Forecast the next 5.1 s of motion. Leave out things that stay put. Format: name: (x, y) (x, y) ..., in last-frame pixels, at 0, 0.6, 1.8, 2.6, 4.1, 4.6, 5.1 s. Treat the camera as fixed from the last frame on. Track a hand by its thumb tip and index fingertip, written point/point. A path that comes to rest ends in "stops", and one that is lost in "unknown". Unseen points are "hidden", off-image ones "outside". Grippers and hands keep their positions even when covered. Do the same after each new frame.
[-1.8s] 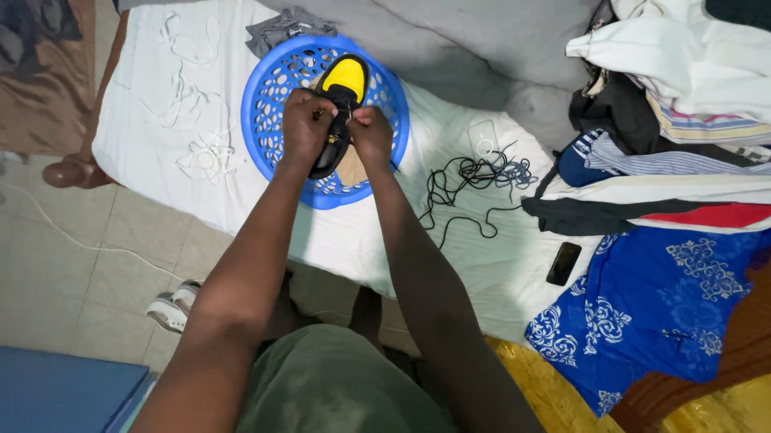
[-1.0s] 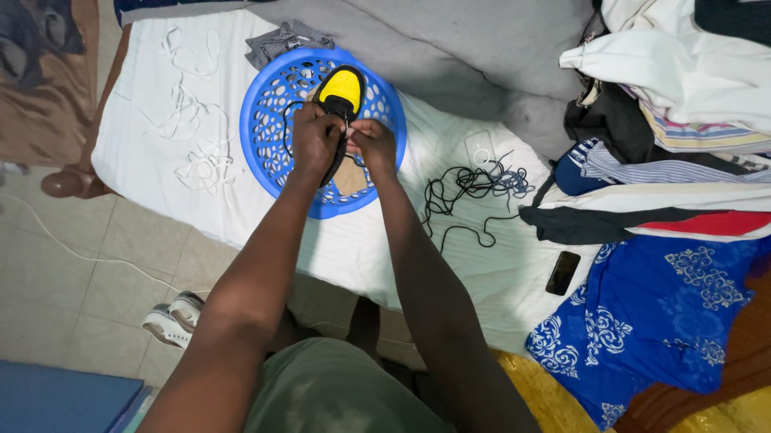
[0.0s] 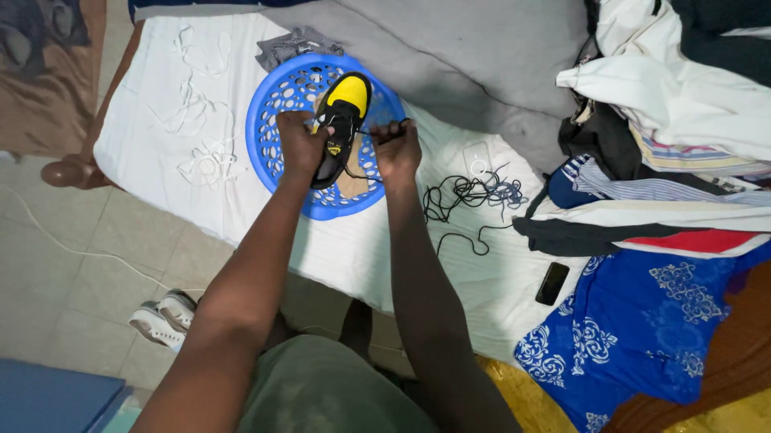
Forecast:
black and yellow sneaker: (340, 126) (333, 130) (363, 139) (424, 160) (448, 172) (441, 176) (449, 170)
black shoelace: (359, 132) (334, 126) (362, 132) (411, 140) (424, 160) (421, 159) (429, 152)
left hand: (330, 130)/(312, 116) (295, 115)/(291, 125) (339, 144)/(335, 132) (394, 154)/(395, 137) (406, 181)/(420, 176) (411, 174)/(417, 167) (414, 167)/(418, 158)
right hand: (413, 122)/(404, 126) (366, 137)/(369, 136) (390, 143)/(402, 146) (429, 159)/(422, 146) (432, 149)/(429, 135) (430, 168)/(422, 147) (432, 163)/(452, 142)

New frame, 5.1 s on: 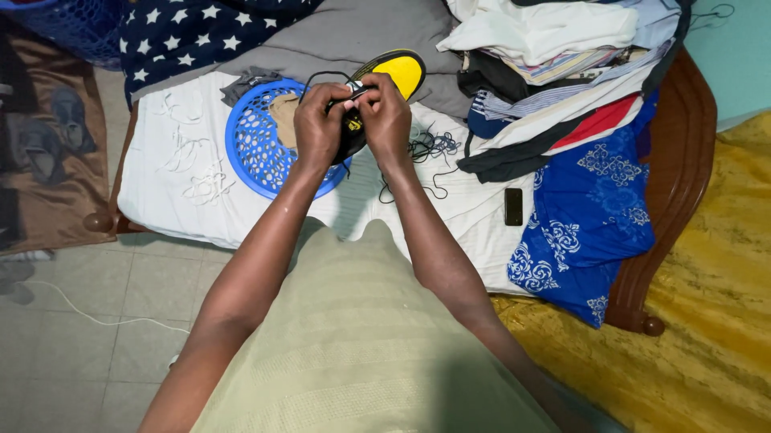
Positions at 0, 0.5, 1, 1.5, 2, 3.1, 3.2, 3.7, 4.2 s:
black and yellow sneaker: (371, 101) (369, 114) (354, 109) (352, 108) (351, 103) (363, 141) (360, 140) (351, 126) (348, 135)
black shoelace: (353, 91) (352, 100) (352, 102) (356, 105) (345, 97) (349, 124) (347, 122) (347, 114) (339, 119)
left hand: (345, 103)/(345, 94) (348, 109)/(348, 100) (331, 103)/(330, 96) (328, 107)/(327, 100) (327, 107)/(323, 104) (345, 129)/(340, 125) (342, 127)/(335, 125) (330, 119)/(322, 119) (326, 125)/(319, 122)
right hand: (360, 102)/(366, 81) (359, 91)/(359, 87) (370, 111)/(377, 113) (391, 81)/(388, 88) (350, 109)/(368, 115) (348, 117)/(356, 116) (348, 114)/(357, 118) (395, 67)/(370, 65) (346, 116)/(357, 115)

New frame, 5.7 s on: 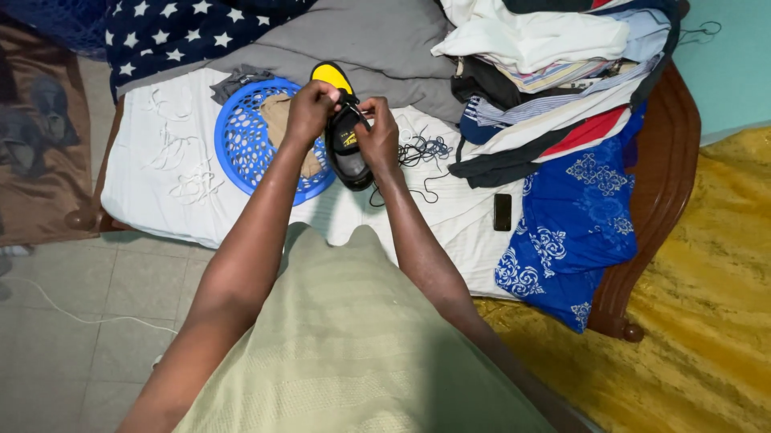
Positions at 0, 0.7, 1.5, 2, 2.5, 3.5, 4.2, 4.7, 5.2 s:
black and yellow sneaker: (345, 124) (350, 128) (349, 129) (349, 131) (348, 129) (345, 130) (340, 139) stops
black shoelace: (346, 107) (351, 111) (354, 113) (355, 115) (360, 110) (357, 105) (362, 123) stops
left hand: (337, 94)/(335, 96) (344, 108)/(349, 111) (351, 114)/(353, 116) (339, 101)/(340, 104) (360, 101)/(354, 103) (355, 99)/(355, 101) (365, 127)/(355, 123) (361, 115)/(353, 125) (361, 128)/(357, 127)

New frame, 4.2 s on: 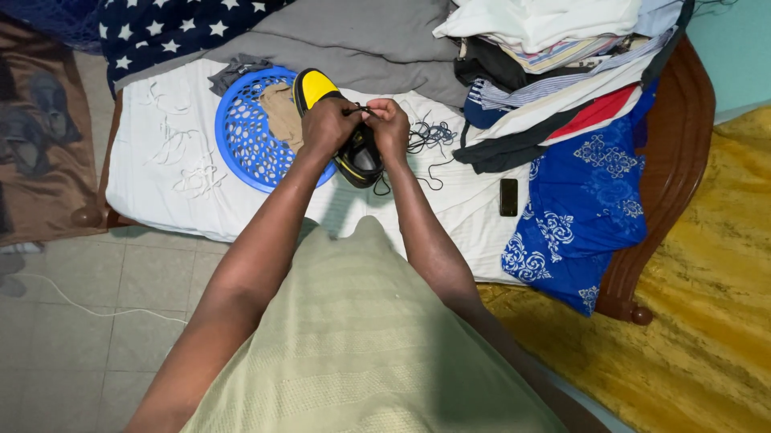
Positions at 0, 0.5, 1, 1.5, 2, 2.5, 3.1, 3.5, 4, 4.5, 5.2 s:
black and yellow sneaker: (341, 127) (341, 124) (341, 124) (339, 121) (342, 121) (337, 105) (341, 105) (353, 94) (336, 143) (325, 144) (330, 130)
black shoelace: (363, 111) (362, 112) (361, 110) (359, 106) (360, 104) (352, 98) (354, 103) (357, 101) (343, 119) (344, 121) (351, 124)
left hand: (365, 115)/(356, 110) (362, 103)/(354, 112) (362, 116)/(357, 115) (352, 102)/(343, 98) (355, 99)/(347, 97) (352, 95)/(344, 92) (353, 109)/(348, 93) (344, 116)/(346, 93) (337, 119)/(342, 103) (344, 128)/(343, 105) (350, 131)/(353, 91)
right hand: (365, 117)/(370, 103) (365, 116)/(365, 103) (365, 117)/(365, 105) (365, 115)/(366, 103) (362, 115)/(366, 96) (360, 104)/(353, 97) (366, 100)/(363, 99) (380, 96)/(377, 97) (346, 132)/(345, 135) (356, 107)/(359, 124) (350, 127)/(352, 132)

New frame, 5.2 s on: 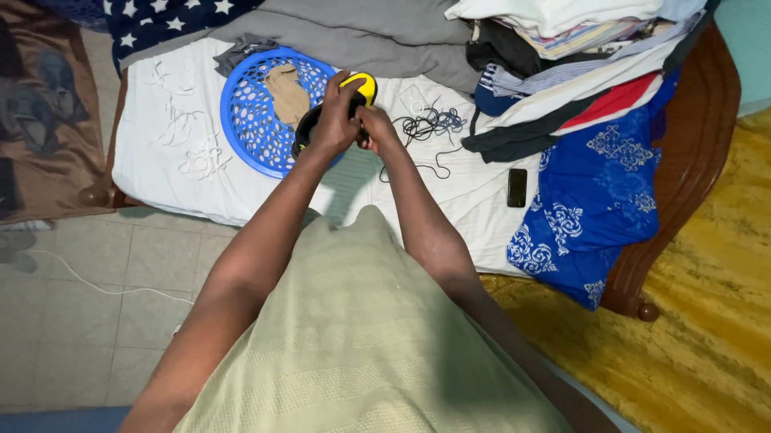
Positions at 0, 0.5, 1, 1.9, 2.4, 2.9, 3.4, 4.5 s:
black and yellow sneaker: (335, 117) (344, 101) (332, 88) (350, 89) (339, 101) (323, 119) (322, 115) (338, 97)
black shoelace: (357, 111) (352, 93) (359, 82) (350, 82) (340, 91) (318, 111) (315, 111) (335, 84)
left hand: (356, 118)/(360, 77) (320, 102)/(323, 91) (303, 99)/(306, 82) (320, 82)/(320, 77) (305, 84)/(313, 86) (296, 117)/(297, 117) (300, 118)/(298, 115) (320, 99)/(316, 87)
right hand: (356, 114)/(357, 119) (354, 103)/(363, 103) (387, 72)/(376, 75) (365, 101)/(374, 84) (354, 106)/(361, 89) (337, 121)/(339, 106) (338, 112)/(338, 101) (341, 70)/(341, 63)

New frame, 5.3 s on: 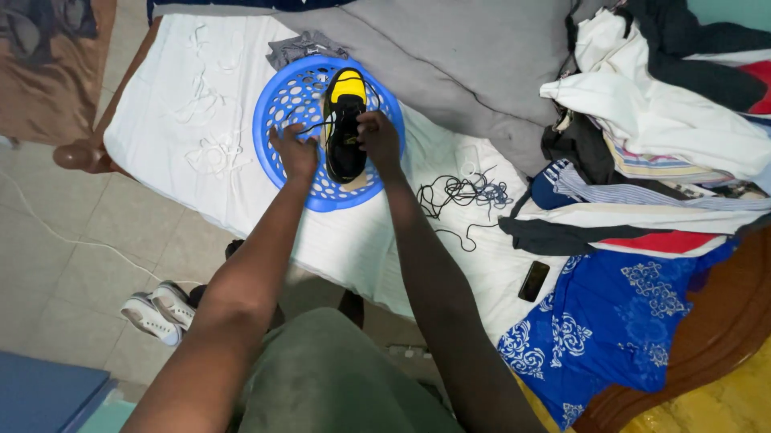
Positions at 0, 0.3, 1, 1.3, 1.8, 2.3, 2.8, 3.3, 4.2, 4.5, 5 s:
black shoelace: (331, 119) (326, 113) (333, 114) (333, 115) (338, 117) (336, 115) (325, 121) (314, 122) (295, 94) (297, 90) (327, 115)
left hand: (313, 140)/(300, 125) (329, 140)/(327, 140) (334, 135)/(329, 114) (327, 125)/(326, 114) (334, 130)/(332, 119) (332, 127)/(334, 125) (310, 122)/(296, 113) (290, 114)/(286, 124) (264, 53)/(271, 47) (238, 13)/(246, 12) (317, 112)/(335, 113)
right hand: (365, 126)/(360, 118) (350, 133)/(346, 116) (341, 120)/(344, 118) (341, 123)/(345, 123) (344, 125)/(344, 123) (350, 125)/(345, 120) (363, 138)/(372, 117) (357, 137)/(367, 116) (361, 136)/(364, 130) (361, 137)/(364, 132) (353, 140)/(359, 130)

